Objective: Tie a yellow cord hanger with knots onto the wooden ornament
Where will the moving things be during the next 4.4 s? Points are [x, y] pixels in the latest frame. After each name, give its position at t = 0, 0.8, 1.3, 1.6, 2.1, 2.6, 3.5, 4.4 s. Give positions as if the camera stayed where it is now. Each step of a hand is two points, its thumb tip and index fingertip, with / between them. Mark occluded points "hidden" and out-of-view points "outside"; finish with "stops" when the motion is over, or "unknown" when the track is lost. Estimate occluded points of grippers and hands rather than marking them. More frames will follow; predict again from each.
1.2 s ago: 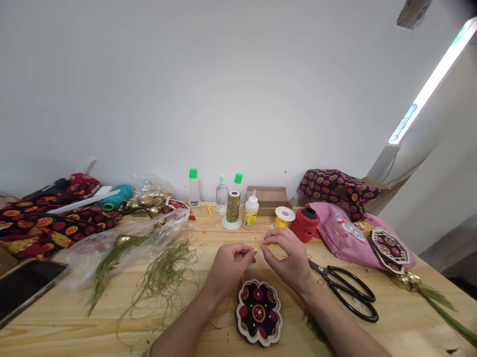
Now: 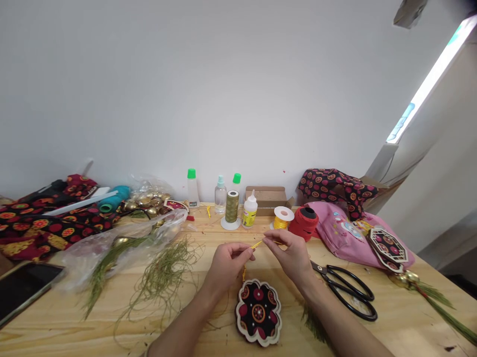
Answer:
left hand: [254, 248]/[256, 257] [253, 248]/[257, 243] [257, 250]/[262, 245] [257, 250]/[262, 244] [259, 250]/[263, 245] [258, 249]/[265, 247] [259, 249]/[266, 246] [256, 249]/[262, 258]
right hand: [267, 238]/[263, 236] [258, 247]/[257, 252] [259, 244]/[257, 247] [258, 243]/[257, 245] [258, 243]/[257, 245] [259, 243]/[258, 246] [257, 241]/[258, 245] [263, 236]/[258, 237]

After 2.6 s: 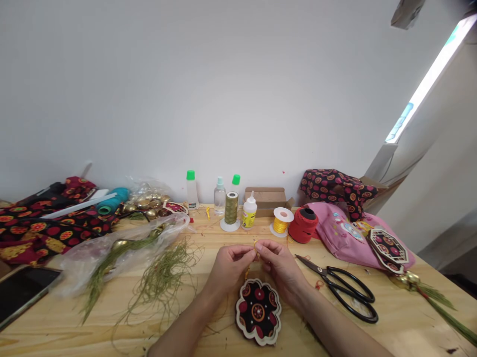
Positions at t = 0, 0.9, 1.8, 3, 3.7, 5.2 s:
left hand: [258, 252]/[265, 249] [259, 251]/[265, 248] [255, 251]/[261, 261] [253, 250]/[257, 260] [254, 251]/[258, 260] [256, 251]/[259, 256]
right hand: [258, 245]/[257, 248] [257, 243]/[257, 247] [262, 238]/[257, 239] [261, 243]/[261, 239] [255, 250]/[252, 248] [270, 235]/[270, 244]

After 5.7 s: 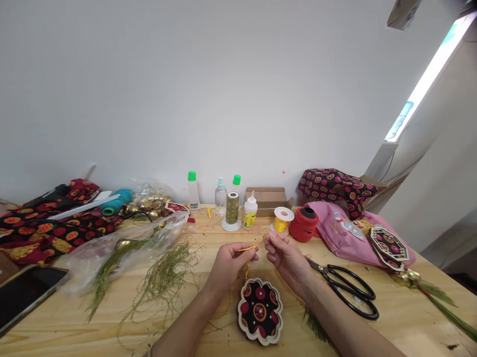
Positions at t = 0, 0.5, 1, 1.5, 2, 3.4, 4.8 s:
left hand: [258, 250]/[260, 255] [253, 248]/[255, 255] [250, 246]/[254, 247] [256, 251]/[259, 251] [255, 250]/[256, 255] [263, 259]/[264, 266] [255, 250]/[259, 256]
right hand: [270, 235]/[271, 241] [277, 228]/[277, 231] [260, 242]/[256, 243] [259, 244]/[259, 251] [259, 243]/[259, 250] [257, 251]/[260, 259] [258, 246]/[257, 250]

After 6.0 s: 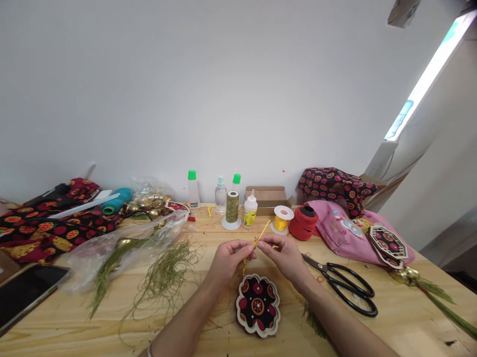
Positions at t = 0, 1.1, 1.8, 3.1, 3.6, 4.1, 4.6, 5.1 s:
flower-shaped wooden ornament with patterned fabric: [258, 305] [260, 306] [259, 306] [258, 304] [256, 301] [256, 299] [257, 295] [259, 293]
yellow hanger cord: [254, 245] [258, 247] [255, 249] [258, 249] [255, 243] [259, 254] [258, 247] [259, 251]
left hand: [254, 246]/[255, 254] [260, 251]/[259, 249] [259, 250]/[259, 253] [257, 251]/[257, 252] [254, 247]/[253, 251] [260, 255]/[261, 262] [259, 252]/[258, 255] [259, 251]/[258, 257]
right hand: [259, 243]/[256, 247] [265, 237]/[263, 242] [262, 245]/[258, 246] [261, 244]/[264, 249] [263, 242]/[264, 247] [262, 239]/[262, 244] [266, 232]/[266, 240] [266, 233]/[264, 239]

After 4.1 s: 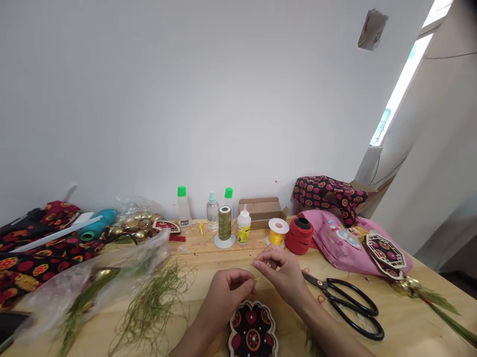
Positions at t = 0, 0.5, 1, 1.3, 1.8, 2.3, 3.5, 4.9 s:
flower-shaped wooden ornament with patterned fabric: [253, 334] [254, 329] [255, 326] [256, 324] [261, 344] outside [242, 333] [252, 330]
yellow hanger cord: [254, 278] [252, 269] [254, 273] [253, 273] [254, 271] [256, 270] [251, 258] [257, 269]
left hand: [255, 279]/[257, 285] [254, 275]/[254, 278] [254, 274]/[253, 280] [254, 273]/[252, 281] [252, 271]/[261, 271] [254, 274]/[260, 271] [249, 265]/[250, 278] [257, 274]/[265, 276]
right hand: [256, 260]/[257, 265] [260, 251]/[261, 260] [260, 254]/[259, 259] [261, 252]/[261, 259] [268, 245]/[268, 250] [266, 248]/[266, 252] [261, 255]/[255, 245] [259, 259]/[252, 266]

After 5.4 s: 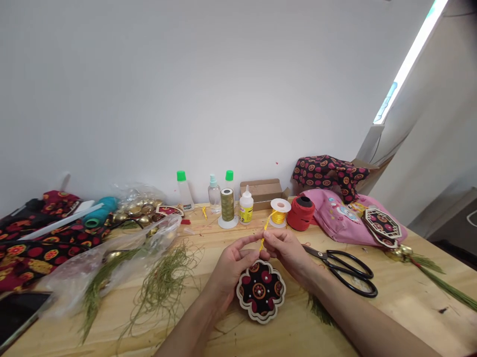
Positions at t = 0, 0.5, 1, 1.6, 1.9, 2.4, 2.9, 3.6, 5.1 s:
flower-shaped wooden ornament with patterned fabric: [261, 292] [258, 288] [262, 287] [255, 280] [257, 281] [257, 284] [257, 289] [257, 305] [260, 321]
yellow hanger cord: [263, 241] [265, 235] [262, 232] [265, 234] [266, 230] [264, 238] [265, 240] [264, 242] [260, 250]
left hand: [260, 250]/[260, 238] [259, 247]/[256, 237] [260, 248]/[260, 240] [260, 251]/[250, 236] [261, 251]/[253, 236] [262, 251]/[264, 245] [264, 251]/[268, 248] [265, 252]/[269, 253] [269, 264]/[263, 239]
right hand: [264, 235]/[257, 242] [260, 236]/[255, 244] [261, 236]/[260, 248] [256, 245]/[258, 247] [261, 238]/[263, 246] [265, 231]/[263, 238] [267, 230]/[265, 235] [267, 233]/[266, 237] [263, 236]/[266, 244]

